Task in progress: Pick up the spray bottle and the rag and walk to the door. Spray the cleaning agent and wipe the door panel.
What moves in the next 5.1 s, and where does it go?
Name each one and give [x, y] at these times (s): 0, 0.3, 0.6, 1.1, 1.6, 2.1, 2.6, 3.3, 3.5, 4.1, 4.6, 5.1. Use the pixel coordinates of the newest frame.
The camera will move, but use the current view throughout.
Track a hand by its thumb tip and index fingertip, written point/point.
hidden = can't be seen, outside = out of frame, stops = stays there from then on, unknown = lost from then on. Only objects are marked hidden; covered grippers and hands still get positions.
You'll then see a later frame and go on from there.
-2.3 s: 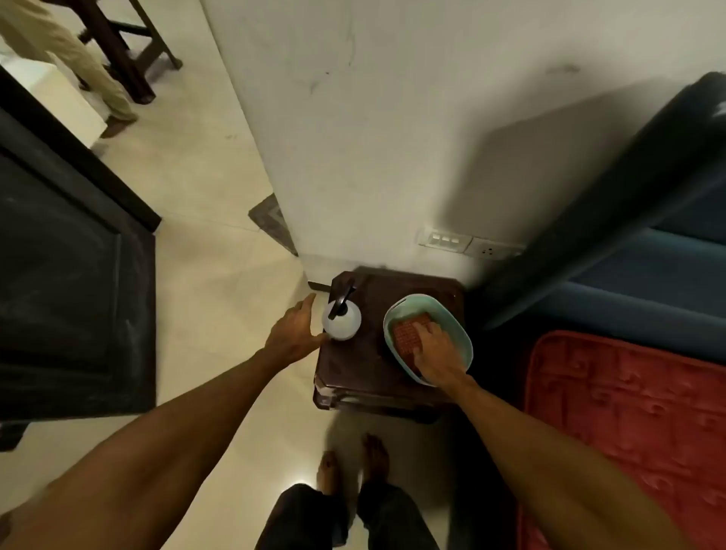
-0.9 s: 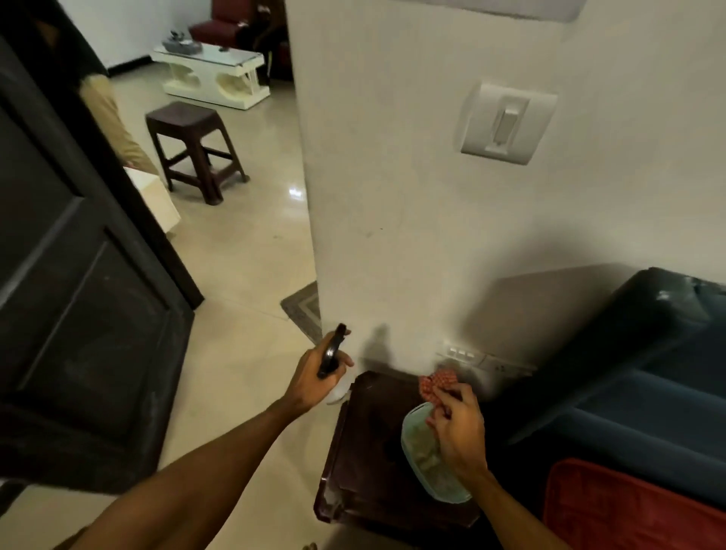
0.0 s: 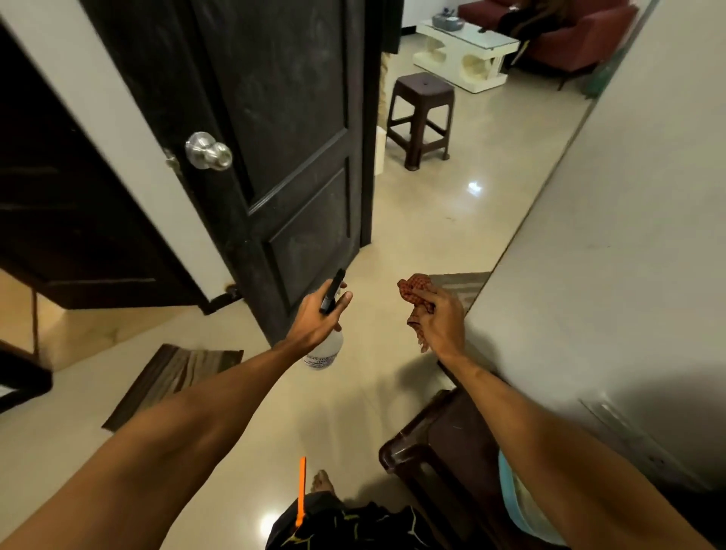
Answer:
white spray bottle with black trigger: [326, 335] [258, 337] [225, 331] [226, 289] [270, 229] [274, 209] [293, 205] [313, 172] [312, 161] [337, 146] [340, 154] [306, 190]
red checkered rag: [416, 297] [347, 276] [302, 260] [280, 216] [295, 169] [296, 160] [293, 149] [277, 131] [297, 105] [321, 78] [309, 109] [273, 150]
left hand: [351, 293]/[346, 288] [278, 291]/[274, 293] [242, 284]/[239, 282] [235, 248]/[233, 249] [266, 198]/[265, 203] [269, 178]/[267, 184] [278, 179]/[276, 190] [290, 147]/[291, 160] [288, 138]/[290, 150] [312, 124]/[313, 133] [316, 135]/[318, 141] [278, 171]/[281, 177]
right hand: [427, 312]/[410, 290] [357, 287]/[345, 268] [312, 271]/[300, 252] [285, 221]/[282, 203] [297, 168]/[299, 157] [302, 160]/[303, 150] [295, 149]/[294, 141] [288, 141]/[278, 135] [306, 113]/[297, 108] [328, 91]/[321, 80] [317, 121]/[309, 112] [283, 152]/[273, 150]

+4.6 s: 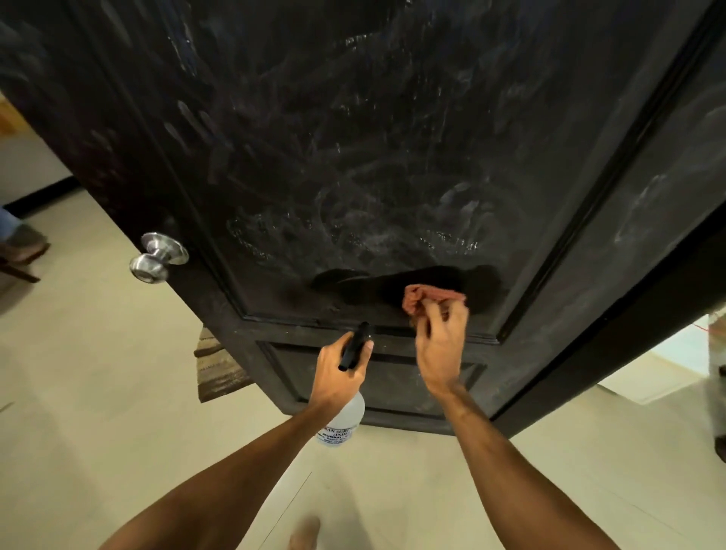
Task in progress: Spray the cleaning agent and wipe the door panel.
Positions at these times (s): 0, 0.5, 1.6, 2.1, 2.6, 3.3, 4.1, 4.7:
white spray bottle with black trigger: [344, 404] [255, 389] [179, 397] [256, 389] [376, 393] [464, 405] [366, 394] [311, 378]
red checkered rag: [431, 299] [316, 304] [227, 313] [299, 277] [439, 310] [533, 320] [427, 311] [369, 307]
left hand: [370, 343]/[366, 351] [276, 332]/[271, 342] [191, 345]/[187, 341] [266, 336]/[264, 339] [397, 335]/[388, 348] [501, 351]/[490, 357] [381, 348]/[378, 355] [317, 336]/[316, 343]
right hand: [426, 322]/[424, 304] [324, 316]/[316, 304] [218, 323]/[207, 310] [307, 292]/[290, 281] [445, 327]/[428, 310] [535, 334]/[528, 313] [425, 322]/[418, 308] [368, 315]/[357, 302]

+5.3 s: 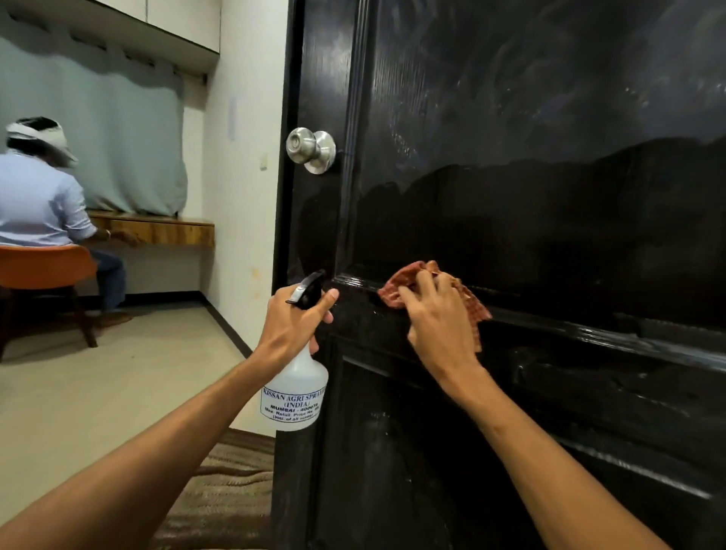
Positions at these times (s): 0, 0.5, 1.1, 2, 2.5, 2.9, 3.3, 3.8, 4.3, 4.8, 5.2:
white spray bottle with black trigger: [296, 372] [406, 411] [556, 488] [656, 537] outside [634, 504] [446, 447] [293, 379] [272, 398] [302, 433] [342, 450]
red checkered rag: [431, 290] [564, 312] [723, 345] outside outside outside [536, 306] [356, 245] [324, 307] [393, 330] [457, 313]
left hand: [334, 291]/[329, 307] [453, 326]/[447, 351] [625, 385]/[611, 412] outside outside [716, 390]/[693, 414] [488, 353]/[479, 369] [321, 307]/[318, 323] [297, 328]/[294, 338] [333, 356]/[330, 370] [379, 367]/[376, 379]
right hand: [428, 318]/[412, 295] [556, 342]/[539, 305] outside/[704, 333] outside outside outside [518, 344]/[506, 298] [356, 278]/[340, 246] [329, 338]/[317, 322] [400, 359]/[379, 337] [464, 353]/[440, 319]

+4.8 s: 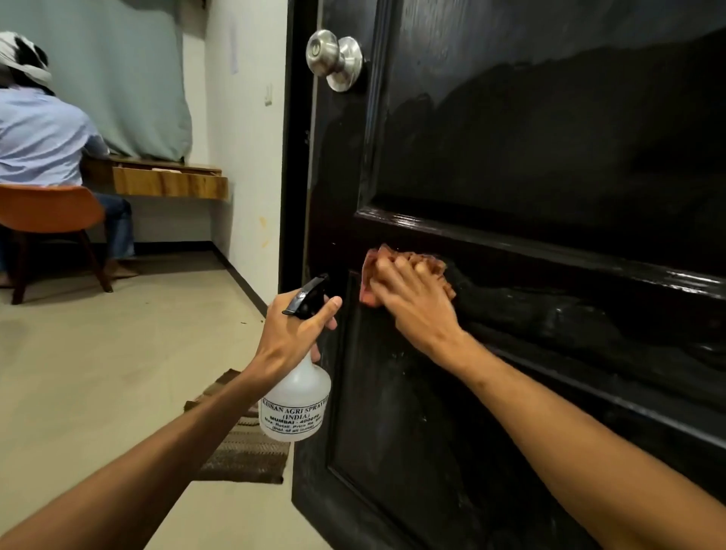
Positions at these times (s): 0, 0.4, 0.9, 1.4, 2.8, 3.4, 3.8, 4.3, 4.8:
white spray bottle with black trigger: [296, 381] [341, 402] [434, 449] [565, 505] [542, 513] [339, 423] [295, 403] [274, 427] [271, 468]
red checkered rag: [405, 273] [483, 254] [562, 329] outside [680, 338] [406, 313] [341, 302] [330, 354] [326, 358]
left hand: [334, 298]/[330, 314] [387, 312]/[382, 325] [494, 353]/[485, 368] [650, 406]/[632, 421] [607, 408]/[597, 427] [370, 346]/[365, 358] [319, 332]/[317, 344] [297, 357]/[294, 367] [296, 403]/[294, 410]
right hand: [411, 305]/[388, 282] [488, 300]/[461, 260] [560, 382]/[533, 326] outside [639, 382]/[641, 320] [405, 347]/[389, 308] [344, 333]/[328, 299] [329, 372]/[311, 347] [327, 381]/[313, 354]

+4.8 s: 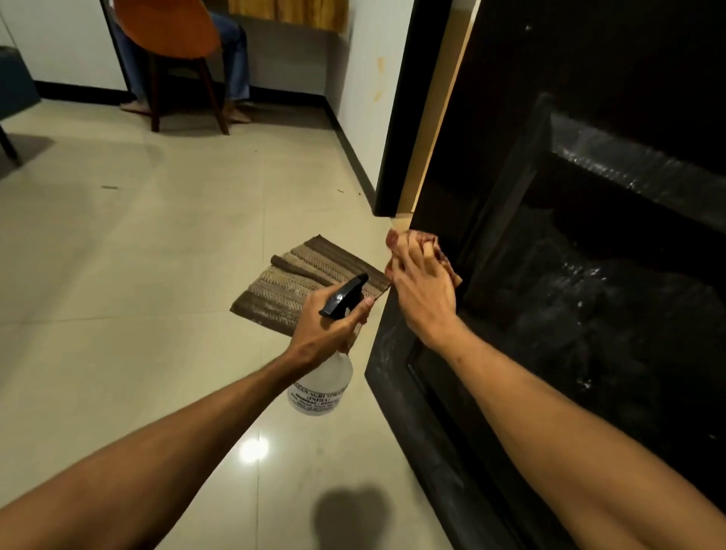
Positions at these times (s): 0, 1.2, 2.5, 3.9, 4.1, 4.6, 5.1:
white spray bottle with black trigger: [323, 366] [305, 418] [317, 466] [330, 534] [326, 530] [346, 520] [330, 420]
red checkered rag: [421, 253] [382, 340] [417, 431] outside outside [433, 423] [408, 453]
left hand: [369, 301]/[365, 308] [343, 366]/[340, 369] [360, 411]/[357, 412] [397, 472]/[392, 465] [392, 469]/[386, 466] [399, 450]/[390, 453] [385, 379]/[377, 379]
right hand: [415, 283]/[405, 243] [377, 365]/[367, 336] [418, 453]/[404, 423] outside outside [434, 457]/[419, 428] [408, 475]/[400, 456]

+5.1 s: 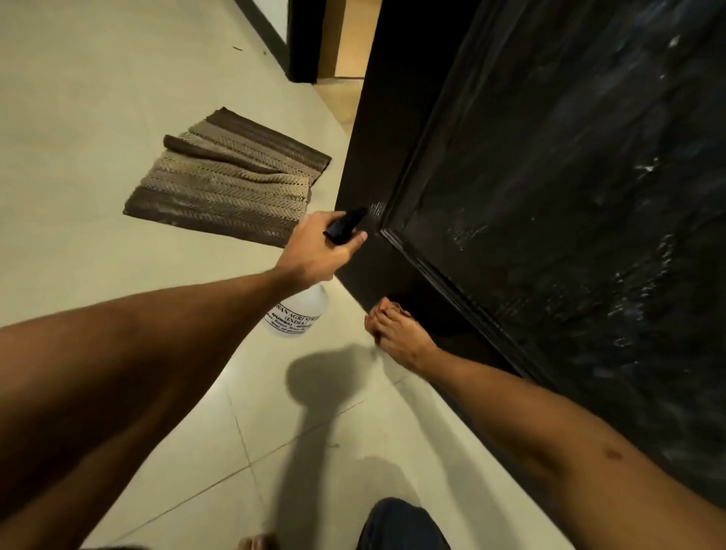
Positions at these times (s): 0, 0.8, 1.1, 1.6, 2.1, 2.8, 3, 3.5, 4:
white spray bottle with black trigger: [303, 293] [393, 336] [413, 360] [469, 410] [473, 453] [530, 505] [540, 511] [552, 531] [546, 525]
red checkered rag: [386, 316] [472, 372] [502, 421] [555, 449] [510, 466] outside outside outside outside
left hand: [364, 234]/[353, 237] [467, 322]/[447, 320] [503, 365]/[482, 357] [569, 420]/[541, 408] [550, 459]/[542, 457] [617, 532]/[594, 514] [626, 535]/[609, 523] outside/[624, 544] outside/[613, 534]
right hand: [390, 336]/[378, 321] [479, 390]/[466, 366] [498, 445]/[489, 429] [519, 458]/[551, 448] [512, 461]/[538, 481] [612, 541]/outside outside outside outside

